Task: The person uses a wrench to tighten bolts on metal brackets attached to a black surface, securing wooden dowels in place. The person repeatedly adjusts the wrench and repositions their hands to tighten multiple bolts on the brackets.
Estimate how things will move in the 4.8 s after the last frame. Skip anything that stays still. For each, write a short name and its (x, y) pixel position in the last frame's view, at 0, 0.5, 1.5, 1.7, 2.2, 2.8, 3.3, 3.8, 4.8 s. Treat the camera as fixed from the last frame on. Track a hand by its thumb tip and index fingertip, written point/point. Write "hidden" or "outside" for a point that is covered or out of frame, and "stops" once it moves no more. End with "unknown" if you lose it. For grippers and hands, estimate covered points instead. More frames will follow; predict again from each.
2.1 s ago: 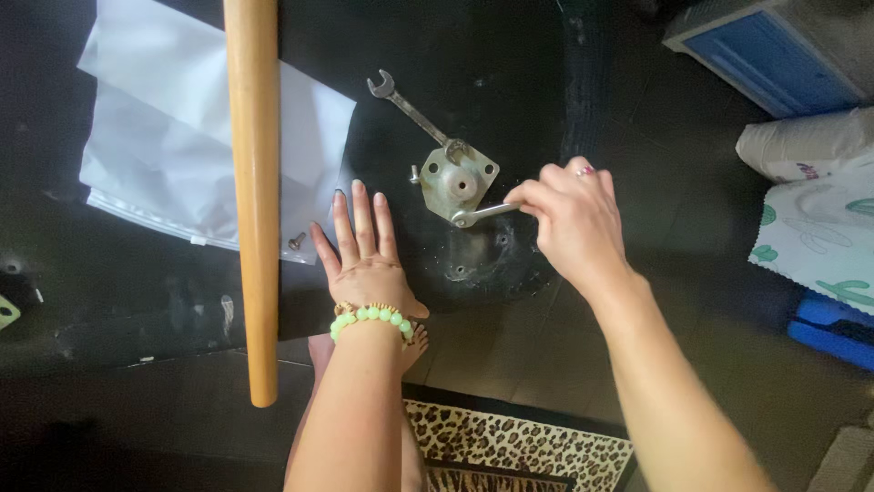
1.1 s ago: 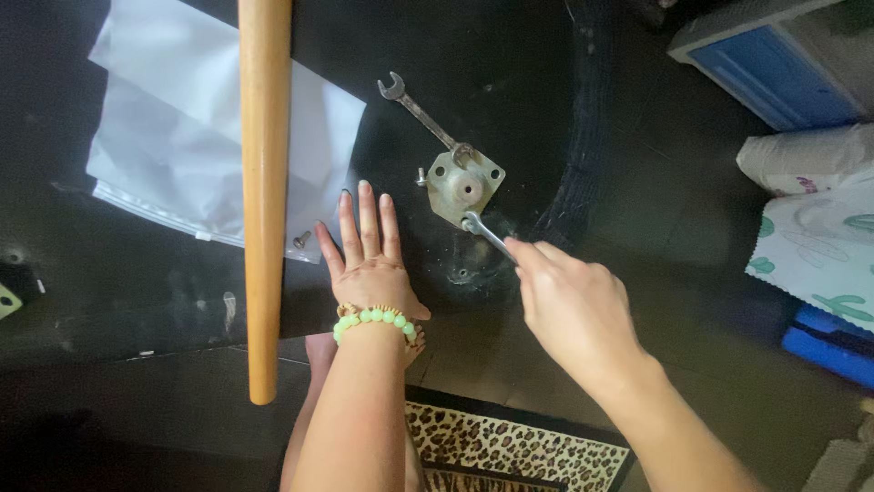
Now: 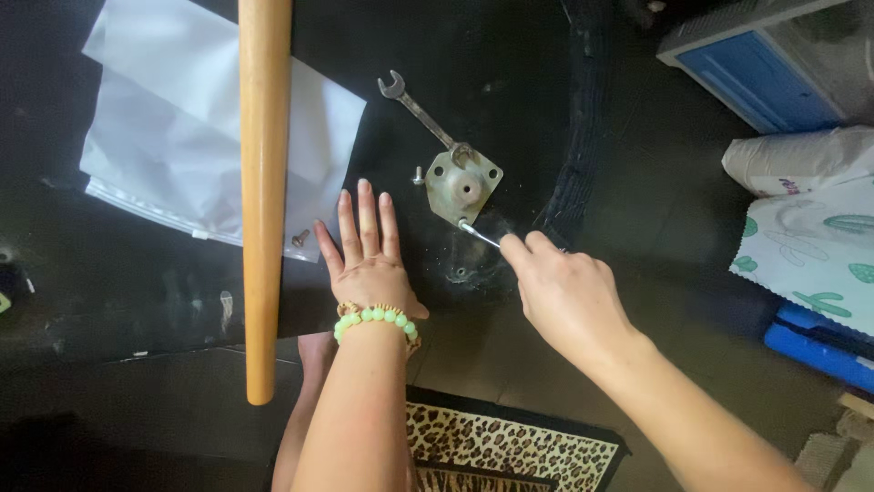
shiny silver wrench: (500, 247) (507, 251) (501, 252) (499, 251) (504, 247) (500, 201) (520, 259) (497, 242) (536, 210)
small silver bolt: (463, 223) (463, 223) (467, 222) (465, 220) (465, 221) (472, 221) (369, 158) stops
right hand: (526, 270)/(519, 255) (520, 264)/(511, 251) (503, 266)/(496, 236) (501, 263)/(494, 233) (509, 259)/(498, 237) (536, 188)/(508, 197) (523, 266)/(516, 244) (495, 251)/(494, 225) (534, 222)/(540, 200)

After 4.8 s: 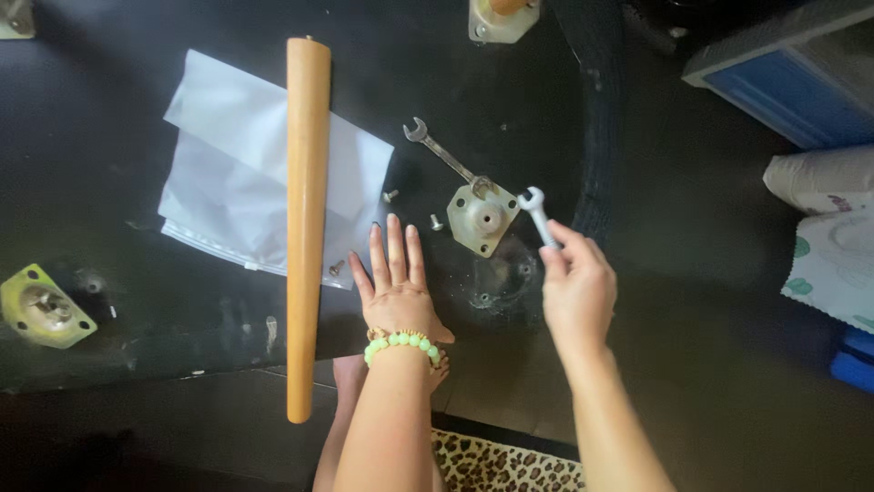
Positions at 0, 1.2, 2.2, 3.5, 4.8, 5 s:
shiny silver wrench: (548, 235) (510, 215) (507, 225) (619, 238) (729, 121) outside
metal leg bracket: (482, 217) (479, 232) (451, 229) (522, 85) (801, 91) outside
tapered wooden leg: (507, 5) (507, 5) (507, 5) (507, 5) outside outside
left hand: (450, 342)/(405, 225) (439, 349)/(400, 228) (438, 344)/(401, 230) (490, 207)/(457, 109) outside outside
right hand: (546, 247)/(551, 225) (501, 229)/(514, 208) (476, 232)/(488, 227) (602, 250)/(589, 247) (732, 87)/(688, 120) outside

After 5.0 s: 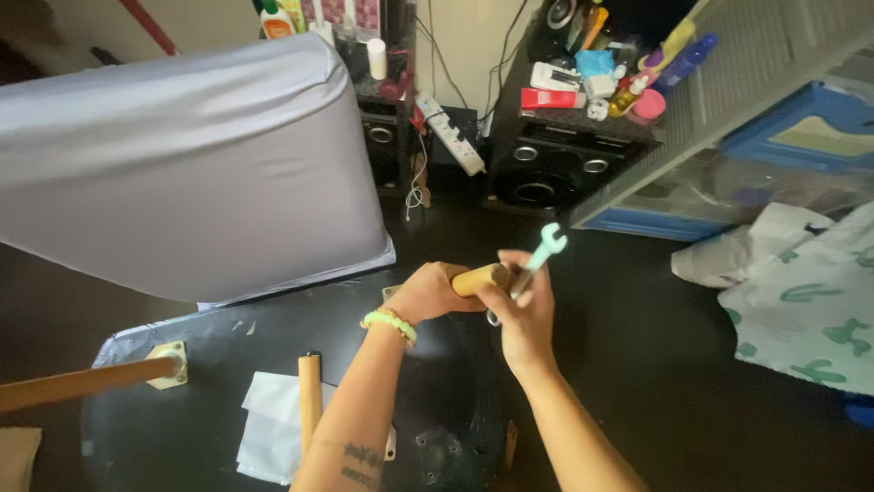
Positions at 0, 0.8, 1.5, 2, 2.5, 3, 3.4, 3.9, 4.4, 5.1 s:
shiny silver wrench: (526, 276) (476, 250) (485, 230) (466, 255) (473, 245) (462, 265) (462, 280) (471, 275) (473, 249) (469, 252)
tapered wooden leg: (457, 287) (457, 281) (456, 271) (437, 285) (442, 266) (438, 269) (441, 266) (442, 266) (440, 260) (435, 263)
left hand: (481, 304)/(473, 283) (473, 289)/(462, 274) (470, 291)/(462, 254) (456, 275)/(442, 271) (454, 283)/(445, 266) (436, 283)/(437, 265) (451, 283)/(427, 262) (449, 287)/(431, 265) (435, 276)/(436, 254) (442, 282)/(438, 255)
right hand: (485, 285)/(502, 267) (451, 280)/(460, 273) (465, 252)/(469, 243) (450, 268)/(467, 265) (453, 263)/(472, 254) (457, 273)/(452, 262) (452, 278)/(455, 262) (450, 264)/(466, 256) (450, 252)/(474, 230) (452, 242)/(463, 237)

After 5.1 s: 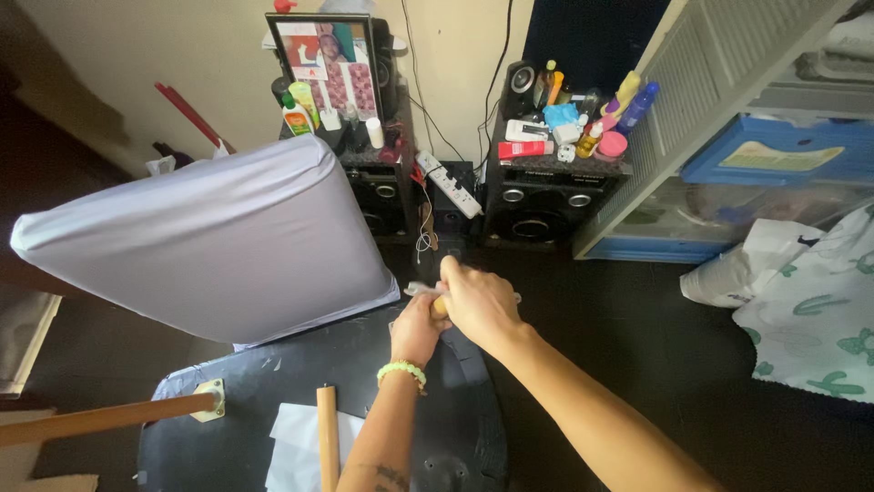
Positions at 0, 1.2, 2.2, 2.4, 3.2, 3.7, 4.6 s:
shiny silver wrench: (457, 292) (451, 286) (446, 287) (444, 293) (435, 296) (507, 230) (539, 446)
tapered wooden leg: (438, 309) (436, 309) (434, 303) (431, 304) (419, 303) (462, 284) (380, 305)
left hand: (444, 325)/(439, 301) (446, 321)/(434, 302) (439, 311)/(432, 298) (443, 305)/(438, 295) (429, 302)/(423, 292) (460, 318)/(443, 297) (374, 321)/(372, 309)
right hand: (441, 285)/(451, 279) (436, 296)/(444, 286) (448, 301)/(434, 287) (442, 300)/(435, 280) (416, 294)/(423, 286) (487, 240)/(487, 233) (545, 459)/(541, 450)

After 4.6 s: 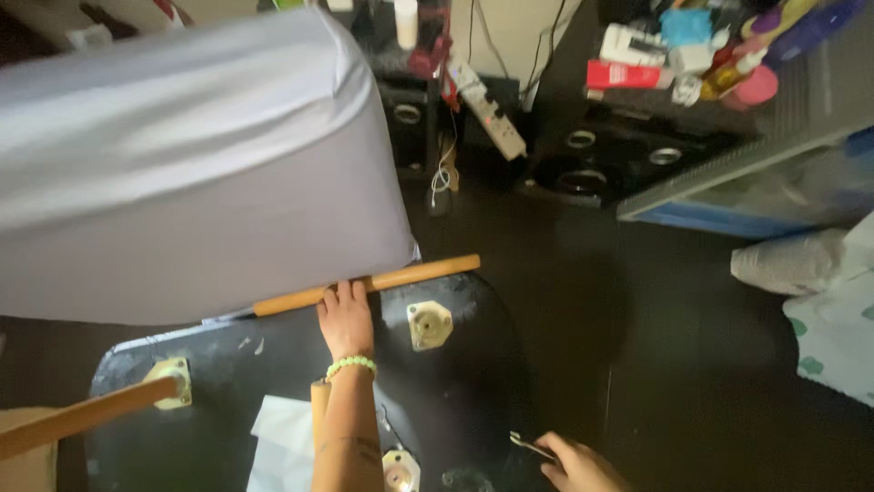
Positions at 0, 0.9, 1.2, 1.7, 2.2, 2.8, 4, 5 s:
shiny silver wrench: (541, 452) (476, 346) (473, 341) (475, 338) (479, 300) (467, 281) (477, 340) (481, 321)
left hand: (360, 304)/(358, 288) (440, 391)/(371, 333) stops
right hand: (546, 470)/(541, 455) (480, 361)/(474, 340) (472, 353)/(471, 331) (478, 346)/(473, 326) (483, 296)/(473, 299) (457, 290)/(458, 293) (481, 347)/(479, 341) (487, 324)/(477, 314)

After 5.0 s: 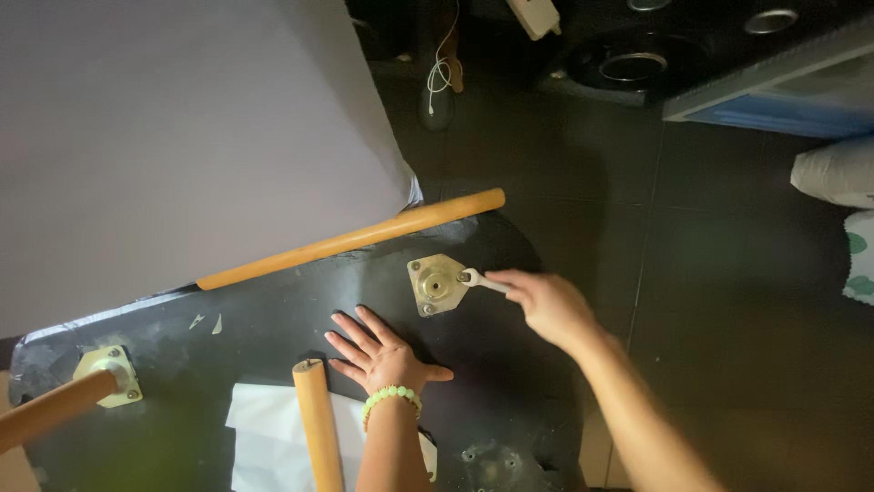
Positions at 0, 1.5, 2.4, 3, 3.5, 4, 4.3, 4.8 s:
shiny silver wrench: (500, 287) (483, 316) (484, 318) (497, 256) (496, 286) (496, 315) (488, 312) (507, 275)
right hand: (510, 292)/(494, 277) (491, 340)/(485, 307) (492, 341)/(485, 311) (515, 244)/(501, 251) (454, 246)/(466, 211) (511, 336)/(502, 307) (496, 328)/(487, 304) (523, 270)/(504, 266)

